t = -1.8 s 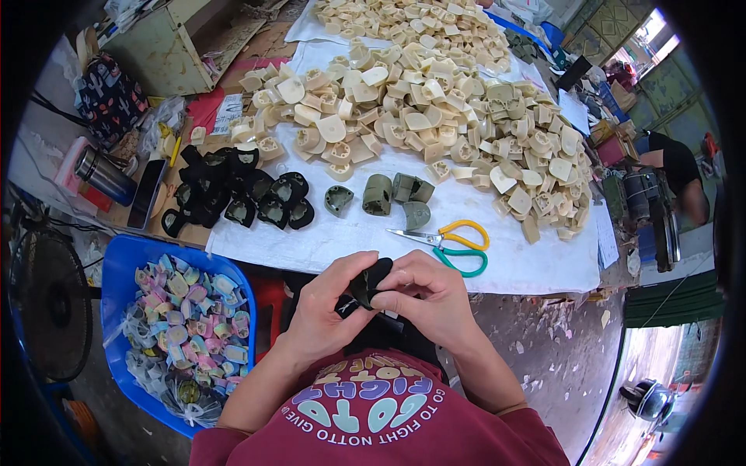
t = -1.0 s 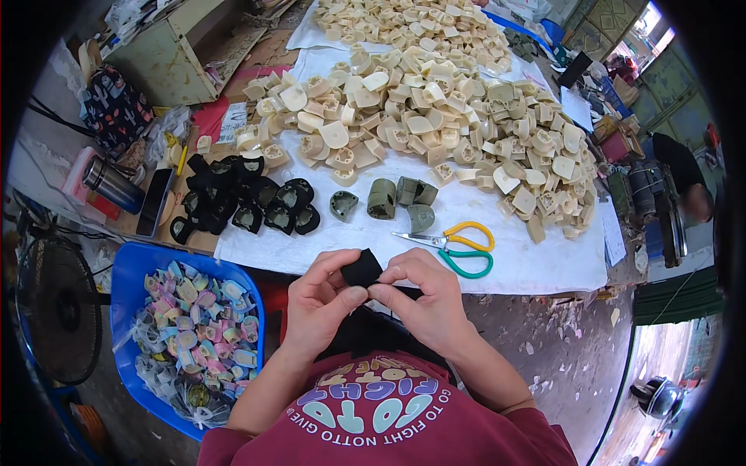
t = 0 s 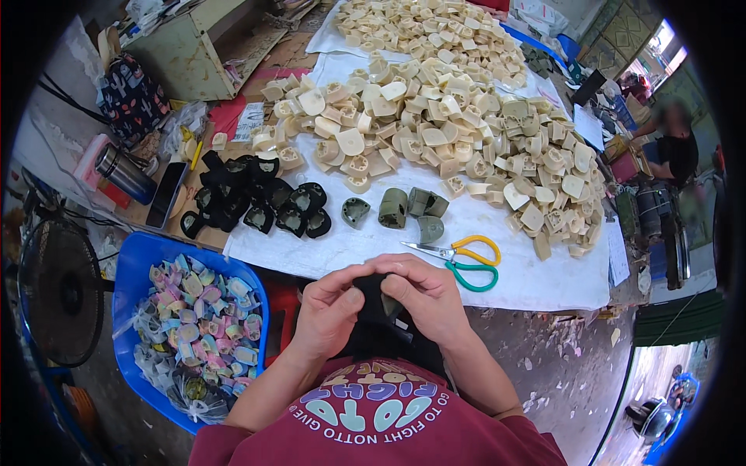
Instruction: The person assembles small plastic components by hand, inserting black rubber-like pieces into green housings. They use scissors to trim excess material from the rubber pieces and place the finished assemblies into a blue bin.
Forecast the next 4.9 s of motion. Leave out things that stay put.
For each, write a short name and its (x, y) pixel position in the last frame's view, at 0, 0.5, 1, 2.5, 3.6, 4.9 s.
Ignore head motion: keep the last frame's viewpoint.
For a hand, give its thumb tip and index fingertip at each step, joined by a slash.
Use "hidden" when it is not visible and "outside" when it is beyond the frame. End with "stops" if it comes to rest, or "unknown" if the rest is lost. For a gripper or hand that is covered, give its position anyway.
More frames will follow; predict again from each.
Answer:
green heel block wrapped in black fabric: (375, 297) (377, 261) (390, 270) (373, 279) (367, 273) (366, 272)
left hand: (362, 297)/(368, 266) (380, 282)/(364, 239) (392, 299)/(383, 237) (364, 300)/(348, 236) (367, 282)/(361, 246) (356, 277)/(342, 222)
right hand: (380, 292)/(377, 263) (390, 262)/(385, 236) (412, 242)/(378, 240) (392, 273)/(368, 251) (373, 278)/(369, 253) (366, 284)/(352, 244)

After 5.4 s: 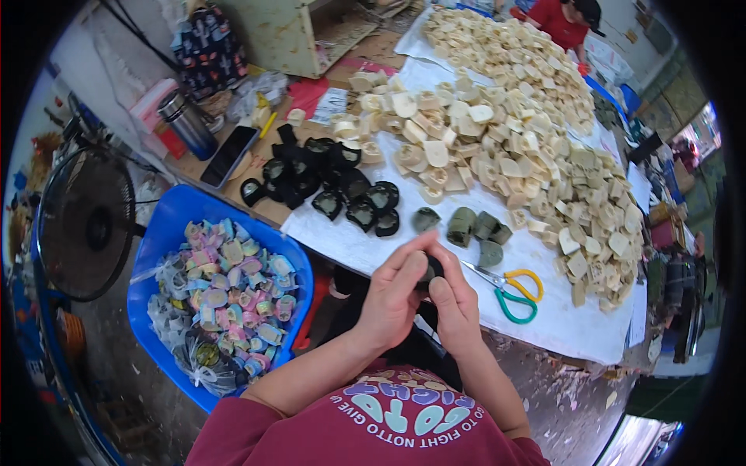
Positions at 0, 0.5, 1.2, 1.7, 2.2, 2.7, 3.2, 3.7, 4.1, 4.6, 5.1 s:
green heel block wrapped in black fabric: (427, 273) (320, 172) (329, 184) stops
black fabric strip: hidden hidden hidden (395, 314) (422, 322) (415, 306) (383, 334) (406, 312) hidden hidden hidden
black fabric strip: hidden hidden hidden hidden hidden hidden (404, 299) (438, 306) (487, 296) (441, 299) (467, 276)
left hand: (415, 258)/(427, 233) (341, 192)/(339, 164) (325, 237)/(314, 206) (348, 294)/(350, 283) (381, 295)/(402, 327) (405, 285)/(411, 278) (372, 327)/(374, 315) (400, 300)/(401, 300) (380, 317)/(378, 293) (443, 286)/(449, 285) (415, 278)/(432, 288)
right hand: (436, 279)/(427, 250) (423, 296)/(423, 278) (395, 337)/(405, 335) (395, 327)/(397, 321) (437, 342)/(436, 328) (452, 337)/(450, 325) (407, 308)/(415, 303) (446, 302)/(449, 318) (501, 294)/(505, 313) (465, 275)/(464, 291) (477, 280)/(481, 286)

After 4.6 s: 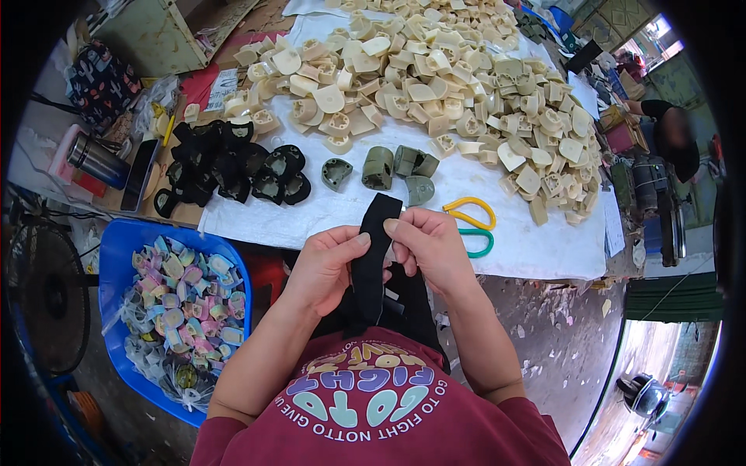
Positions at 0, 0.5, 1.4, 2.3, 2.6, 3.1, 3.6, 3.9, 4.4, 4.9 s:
black fabric strip: (372, 254) (392, 221) (381, 236) (386, 265) (383, 258) (382, 259) (382, 253) (383, 263) (373, 287) (394, 241)
left hand: (368, 240)/(378, 236) (340, 238)/(365, 243) (369, 261)/(377, 215) (375, 258)/(385, 243) (369, 253)/(381, 238) (373, 256)/(381, 244) (371, 252)/(380, 238) (377, 253)/(383, 245) (375, 247)/(381, 247) (383, 244)/(387, 241)
right hand: (390, 221)/(396, 238) (405, 223)/(411, 229) (384, 235)/(380, 235) (393, 247)/(390, 250) (387, 246)/(384, 251) (388, 248)/(387, 252) (387, 246)/(386, 252) (389, 248)/(391, 255) (390, 257)/(396, 256) (396, 251)/(393, 247)

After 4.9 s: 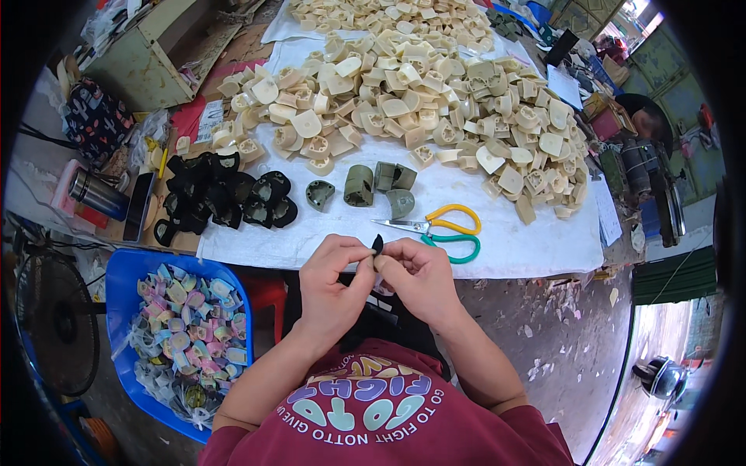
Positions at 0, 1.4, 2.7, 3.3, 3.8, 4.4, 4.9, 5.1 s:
black fabric strip: (375, 254) (385, 254) (356, 239) (336, 235) (364, 235) (460, 300) (417, 281) (403, 279)
clear backing film: hidden hidden (371, 256) (404, 277) (468, 377) hidden hidden hidden
left hand: (364, 258)/(368, 255) (373, 258)/(380, 253) (340, 229)/(354, 238) (308, 207)/(322, 212) (348, 218)/(354, 218) (415, 332)/(436, 312) (403, 257)/(411, 262) (396, 260)/(402, 260)
right hand: (379, 264)/(376, 260) (381, 262)/(382, 273) (384, 260)/(380, 277) (439, 283)/(446, 300) (461, 374)/(466, 372) (462, 278)/(442, 274) (457, 257)/(454, 244) (463, 239)/(452, 219)

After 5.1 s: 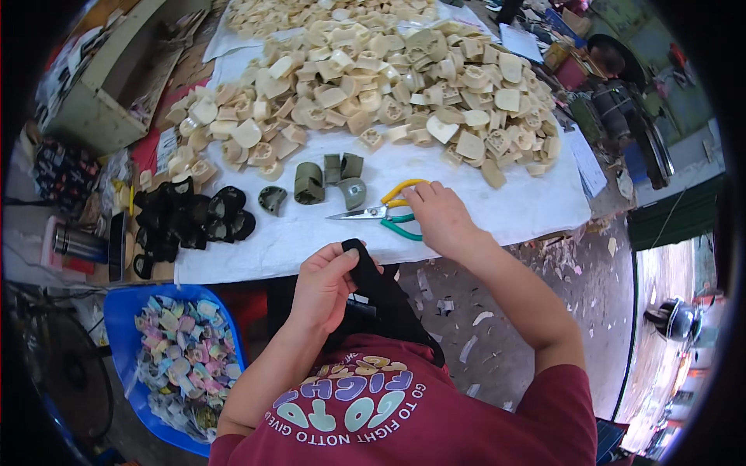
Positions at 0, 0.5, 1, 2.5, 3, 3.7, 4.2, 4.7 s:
black fabric strip: (366, 270) (380, 274) (402, 283) (351, 253) (384, 223) (326, 262) (338, 257) (335, 249)
scissors with yellow and green handles: (384, 212) (461, 277) (452, 296) (409, 193) stops
green plastic heel block: (273, 200) (273, 200) (273, 200) (273, 200) (269, 195) (298, 256) stops
left hand: (355, 252)/(362, 251) (381, 265)/(382, 264) (404, 295)/(407, 287) (340, 252)/(345, 243) (274, 210)/(268, 185) (265, 247)/(295, 221) (308, 262)/(298, 218) (318, 269)/(265, 213)
right hand: (429, 216)/(414, 197) (466, 316)/(466, 286) (453, 341)/(461, 289) (357, 258)/(356, 230) (386, 216)/(381, 204) (324, 259)/(307, 211) (330, 259)/(316, 211) (326, 302)/(311, 276)

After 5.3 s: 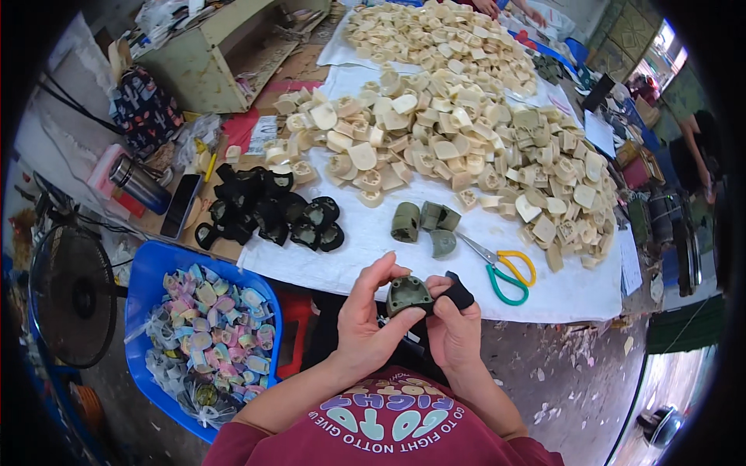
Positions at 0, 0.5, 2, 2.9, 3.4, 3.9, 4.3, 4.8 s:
black fabric strip: (452, 295) (453, 292) (450, 290) (443, 292) (441, 293) (412, 301) (409, 295) (415, 308)
green plastic heel block: (409, 297) (408, 299) (406, 294) (415, 308) (419, 302) (407, 310) (411, 307) (414, 319)
left hand: (415, 314)/(390, 254) (413, 318)/(386, 261) (413, 320)/(405, 272) (424, 337)/(425, 290) (424, 331)/(417, 276) (413, 328)/(419, 282) (407, 325)/(418, 309) (409, 325)/(414, 318)
right hand: (438, 303)/(435, 291) (433, 302)/(431, 292) (424, 300)/(432, 284) (435, 297)/(435, 283) (438, 304)/(437, 295) (414, 322)/(422, 315) (459, 315)/(464, 295) (513, 296)/(510, 278)

